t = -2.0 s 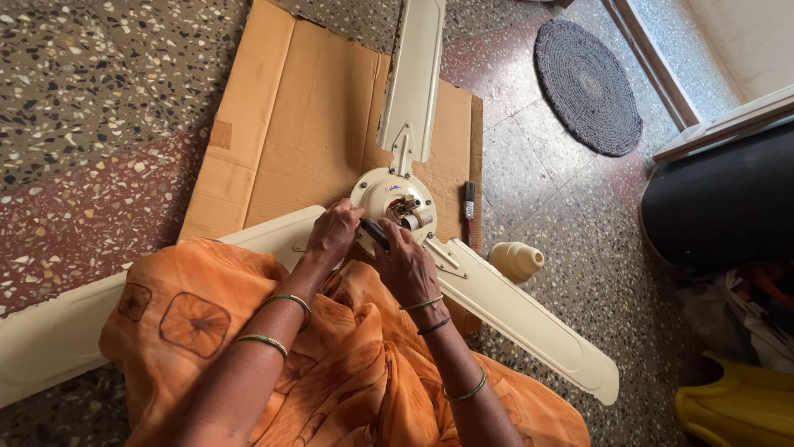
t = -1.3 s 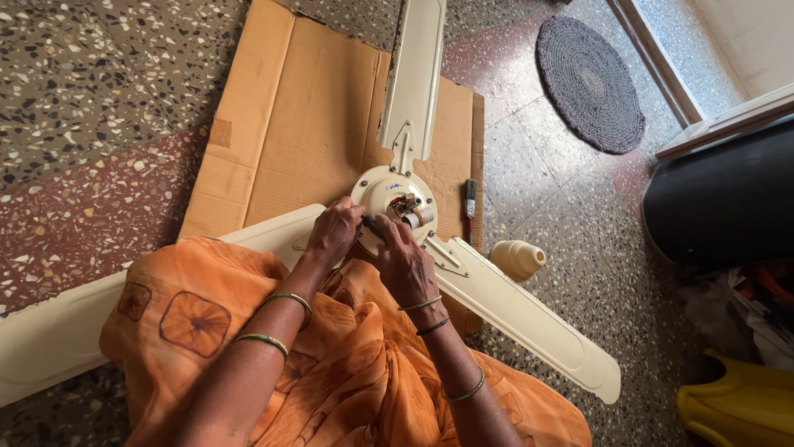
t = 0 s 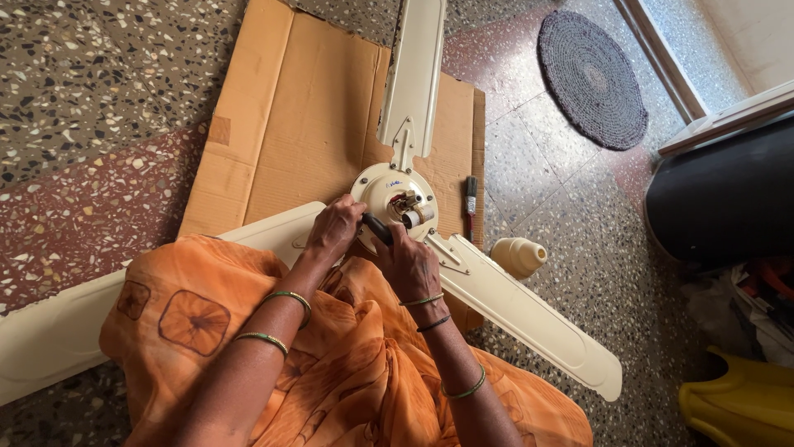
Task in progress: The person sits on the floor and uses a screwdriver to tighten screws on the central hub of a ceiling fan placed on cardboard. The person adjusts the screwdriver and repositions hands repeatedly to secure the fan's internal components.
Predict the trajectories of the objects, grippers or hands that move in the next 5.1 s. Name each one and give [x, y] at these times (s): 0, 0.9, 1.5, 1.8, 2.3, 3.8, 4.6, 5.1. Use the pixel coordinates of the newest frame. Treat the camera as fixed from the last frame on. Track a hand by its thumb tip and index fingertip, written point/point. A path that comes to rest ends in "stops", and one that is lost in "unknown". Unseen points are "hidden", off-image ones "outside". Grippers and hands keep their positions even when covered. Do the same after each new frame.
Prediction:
right hand: [375, 242]/[390, 233] [376, 242]/[389, 215] [374, 239]/[387, 222] [376, 238]/[389, 223] [378, 237]/[391, 221] stops

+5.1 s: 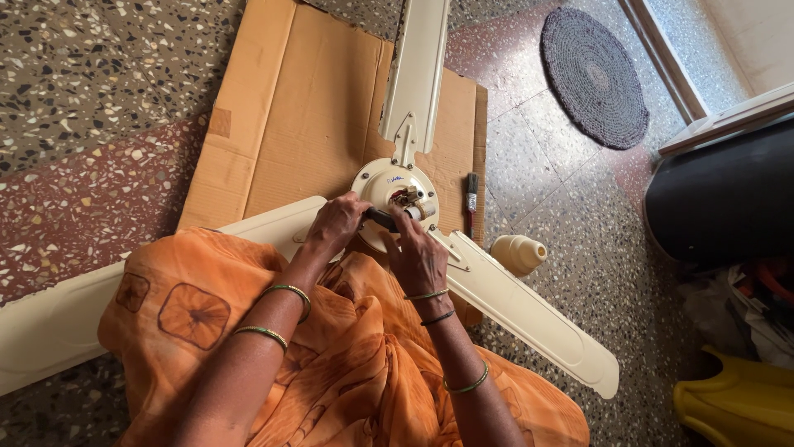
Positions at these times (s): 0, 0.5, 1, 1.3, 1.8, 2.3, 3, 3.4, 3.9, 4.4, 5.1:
right hand: [380, 234]/[394, 212] [377, 229]/[397, 227] [378, 232]/[397, 229] [379, 232]/[397, 223] [380, 234]/[398, 229] [381, 233]/[395, 212] [385, 229]/[396, 206] [387, 229]/[403, 210] stops

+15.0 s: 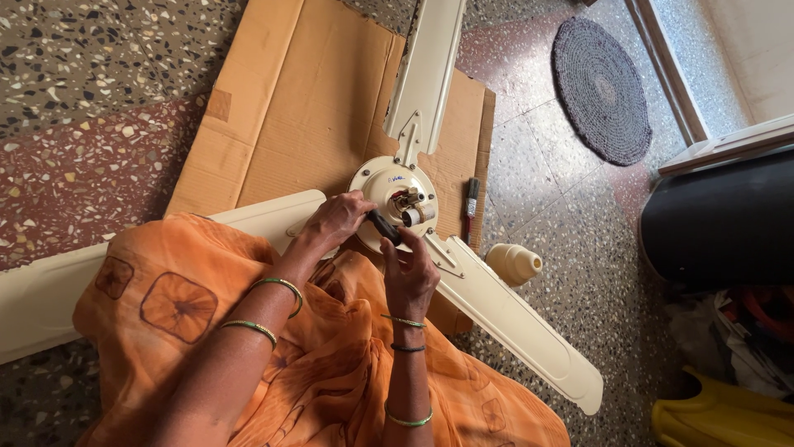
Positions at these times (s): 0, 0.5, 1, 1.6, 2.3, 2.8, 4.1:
right hand: [385, 241]/[399, 228] [380, 244]/[400, 223] [382, 244]/[396, 227] [375, 225]/[396, 222] [376, 225]/[391, 209] [375, 224]/[394, 215] [378, 223]/[397, 218]

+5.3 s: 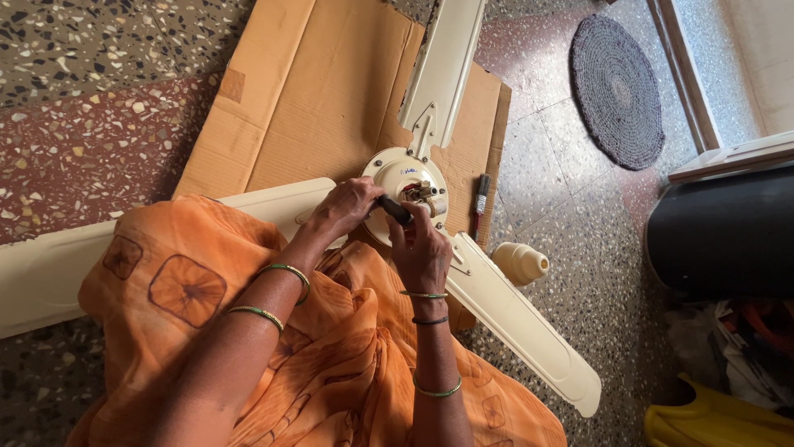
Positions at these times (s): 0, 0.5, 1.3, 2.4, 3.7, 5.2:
left hand: [374, 195]/[380, 197] [369, 195]/[380, 197] [372, 195]/[380, 198] [372, 193]/[381, 197] [378, 197]/[381, 199] [376, 212]/[377, 216]
right hand: [389, 219]/[404, 207] [387, 221]/[405, 212] [390, 222]/[406, 208] [390, 224]/[409, 204] [396, 222]/[417, 196] [396, 226]/[411, 214]

